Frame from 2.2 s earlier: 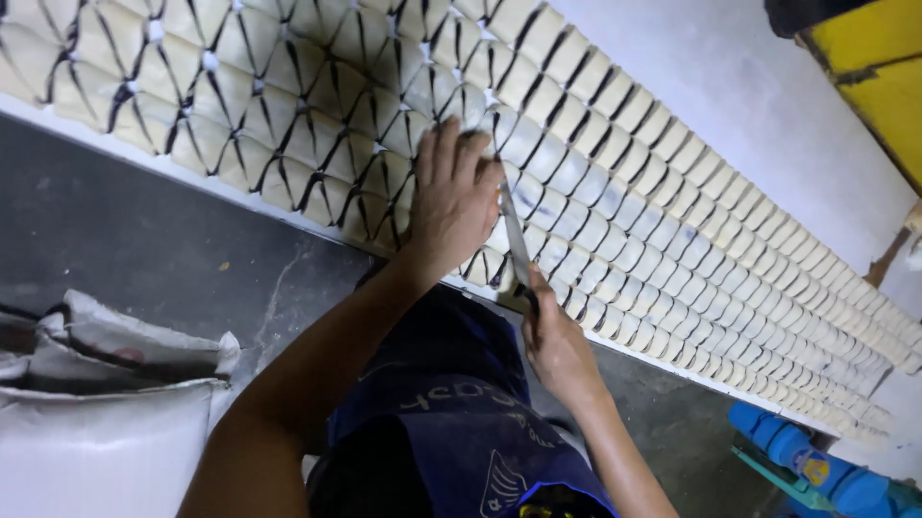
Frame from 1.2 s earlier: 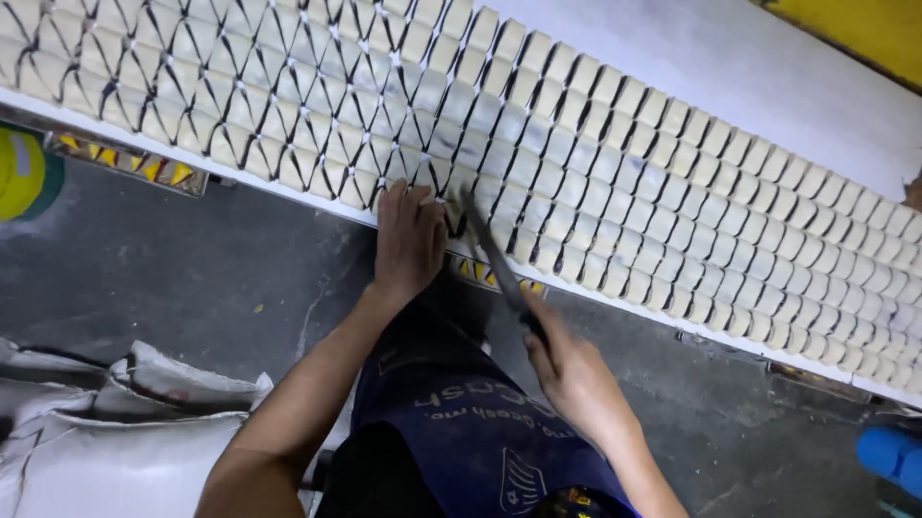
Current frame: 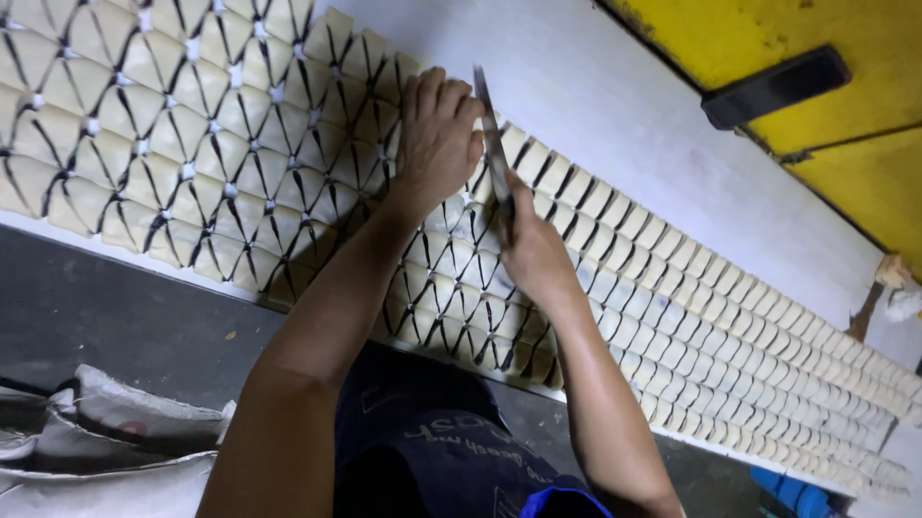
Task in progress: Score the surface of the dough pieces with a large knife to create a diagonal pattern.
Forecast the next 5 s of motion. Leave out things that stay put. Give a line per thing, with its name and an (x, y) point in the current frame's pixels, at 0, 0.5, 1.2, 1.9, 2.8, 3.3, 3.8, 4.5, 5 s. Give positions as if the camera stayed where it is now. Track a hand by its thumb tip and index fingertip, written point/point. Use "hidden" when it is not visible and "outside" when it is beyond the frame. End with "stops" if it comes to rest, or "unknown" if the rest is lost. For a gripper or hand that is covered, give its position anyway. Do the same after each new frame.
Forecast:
large knife with black handle: (496, 152) (498, 187) (508, 289) (524, 361) (589, 321) (526, 197) (526, 172) (532, 260) (539, 304)
left hand: (479, 130)/(478, 112) (488, 185)/(488, 172) (494, 252)/(493, 232) (499, 317)/(504, 313) (511, 391)/(525, 357) (484, 242)/(482, 215) (505, 141)/(505, 123) (509, 192)/(506, 176) (514, 245)/(514, 233)
right hand: (510, 232)/(512, 174) (511, 270)/(511, 213) (522, 357)/(520, 309) (543, 445)/(544, 397) (582, 393)/(592, 345) (522, 272)/(532, 222) (540, 250)/(542, 188) (548, 338)/(542, 285) (551, 372)/(548, 327)

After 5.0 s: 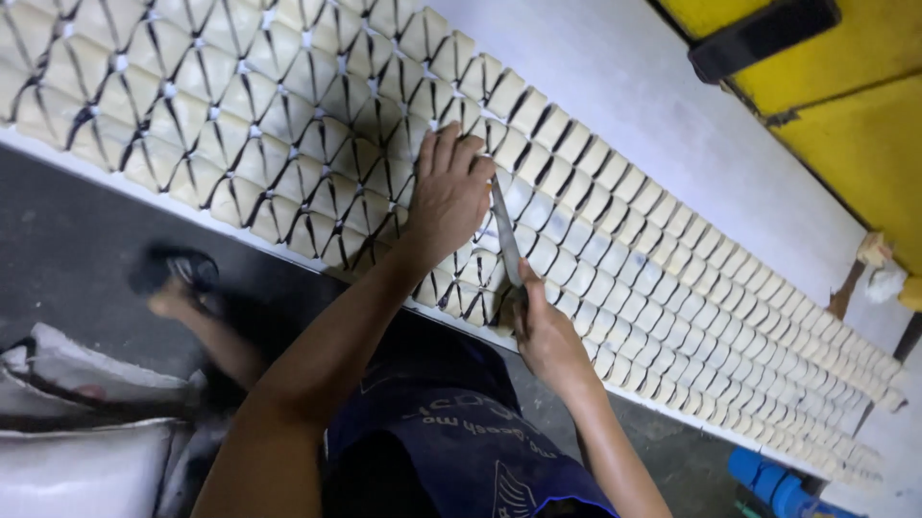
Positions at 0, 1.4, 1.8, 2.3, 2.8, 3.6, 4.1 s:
large knife with black handle: (507, 245) (546, 378) (571, 247) (524, 137) (517, 95) (522, 185) (525, 243)
left hand: (486, 187)/(485, 172) (488, 312)/(490, 298) (514, 335)/(514, 301) (471, 163)/(477, 137) (501, 88)/(502, 66) (511, 187)/(510, 171) (511, 246)/(512, 230)
right hand: (517, 315)/(516, 270) (577, 446)/(569, 401) (571, 312)/(578, 264) (522, 215)/(531, 164) (529, 186)/(533, 124) (530, 259)/(531, 211) (536, 315)/(539, 268)

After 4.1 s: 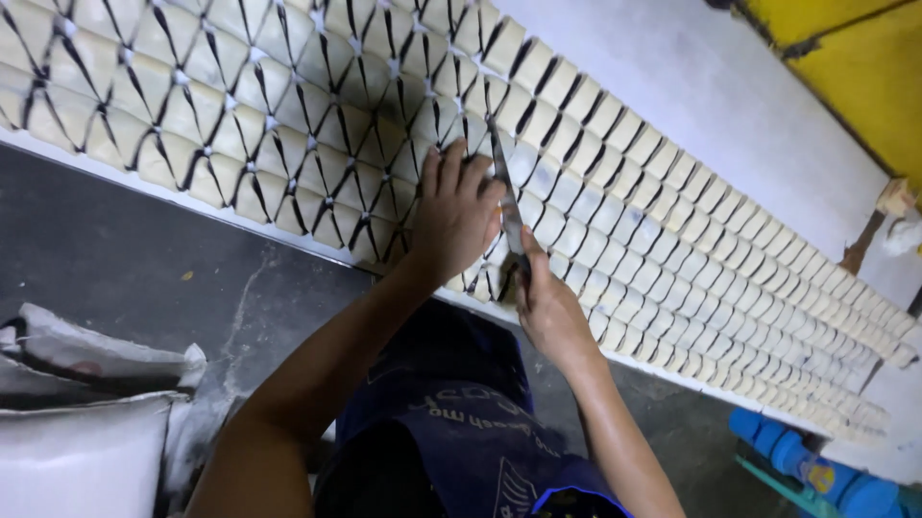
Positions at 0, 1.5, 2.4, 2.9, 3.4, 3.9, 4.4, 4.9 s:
large knife with black handle: (509, 206) (562, 193) (524, 65) (528, 166) (536, 221) (537, 254) (547, 300) (591, 357)
left hand: (495, 210)/(494, 191) (524, 330)/(528, 291) (499, 48)/(500, 30) (501, 105)/(505, 79) (512, 163)/(513, 151) (520, 233)/(524, 217) (531, 280)/(532, 285) (536, 301)/(538, 290)
right hand: (522, 283)/(524, 233) (560, 275)/(572, 221) (533, 154)/(542, 96) (541, 255)/(546, 185) (548, 295)/(547, 242) (547, 331)/(549, 283) (560, 372)/(558, 323) (609, 441)/(611, 390)

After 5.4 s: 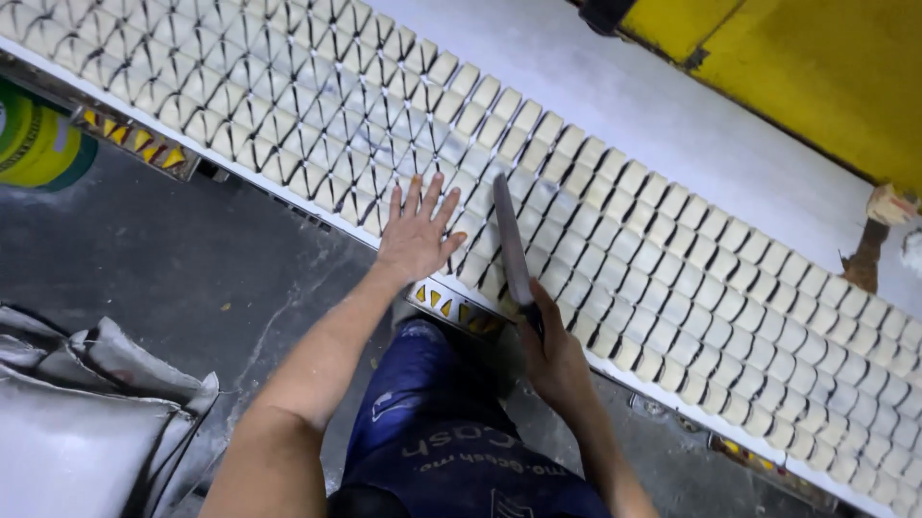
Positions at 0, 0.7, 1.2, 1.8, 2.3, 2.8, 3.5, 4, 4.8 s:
large knife with black handle: (514, 256) (441, 80) (440, 63) (441, 101) (454, 166) (468, 221) (474, 256) (525, 244) (467, 98)
left hand: (467, 236)/(457, 192) (452, 197)/(447, 160) (447, 74)/(446, 59) (453, 113)/(449, 95) (452, 139)/(447, 131) (454, 179)/(453, 171) (473, 271)/(471, 256) (473, 284)/(477, 254) (454, 90)/(453, 65)
right hand: (527, 326)/(532, 280) (445, 138)/(450, 97) (446, 112)/(458, 82) (442, 157)/(449, 126) (459, 229)/(463, 191) (479, 287)/(481, 245) (483, 323)/(486, 281) (522, 324)/(540, 275) (467, 158)/(474, 121)

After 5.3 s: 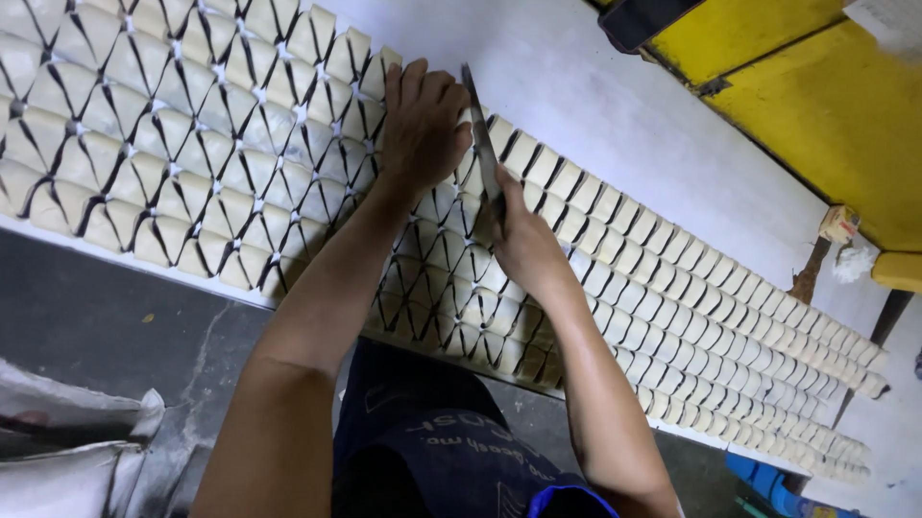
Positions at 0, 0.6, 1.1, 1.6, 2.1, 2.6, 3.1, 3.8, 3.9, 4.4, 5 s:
large knife with black handle: (483, 144) (496, 242) (501, 272) (507, 317) (513, 351) (605, 413) (531, 204) (510, 151) (512, 167) (522, 244) (525, 290)
left hand: (463, 123)/(462, 104) (479, 180)/(476, 170) (482, 237)/(482, 218) (496, 296)/(496, 295) (499, 357)/(501, 339) (505, 359)/(505, 337) (497, 314)/(488, 288) (486, 139)/(488, 117) (487, 139)/(488, 115) (496, 188)/(494, 177) (502, 242)/(503, 239)
right hand: (497, 228)/(500, 171) (505, 318)/(504, 268) (515, 346)/(516, 298) (521, 386)/(521, 341) (524, 411)/(524, 366) (611, 488)/(616, 431) (536, 270)/(542, 219) (520, 214)/(522, 169) (522, 238)/(529, 184) (529, 312)/(529, 263) (534, 350)/(533, 302)

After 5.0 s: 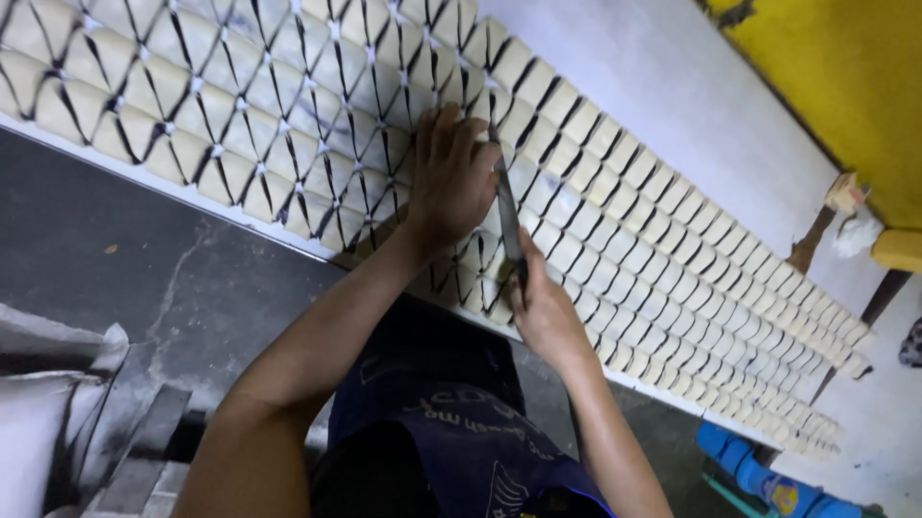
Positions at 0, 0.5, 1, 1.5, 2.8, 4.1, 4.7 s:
large knife with black handle: (509, 216) (512, 258) (518, 305) (593, 291) (523, 123) (532, 263) (537, 325)
left hand: (489, 164)/(489, 157) (501, 242)/(502, 253) (496, 300)/(499, 288) (506, 324)/(519, 292) (509, 84)/(504, 77) (525, 248)/(523, 254) (509, 314)/(515, 302)
right hand: (513, 283)/(517, 230) (523, 325)/(526, 269) (522, 359)/(521, 310) (582, 377)/(600, 318) (528, 197)/(537, 143) (543, 334)/(545, 285) (539, 384)/(544, 335)

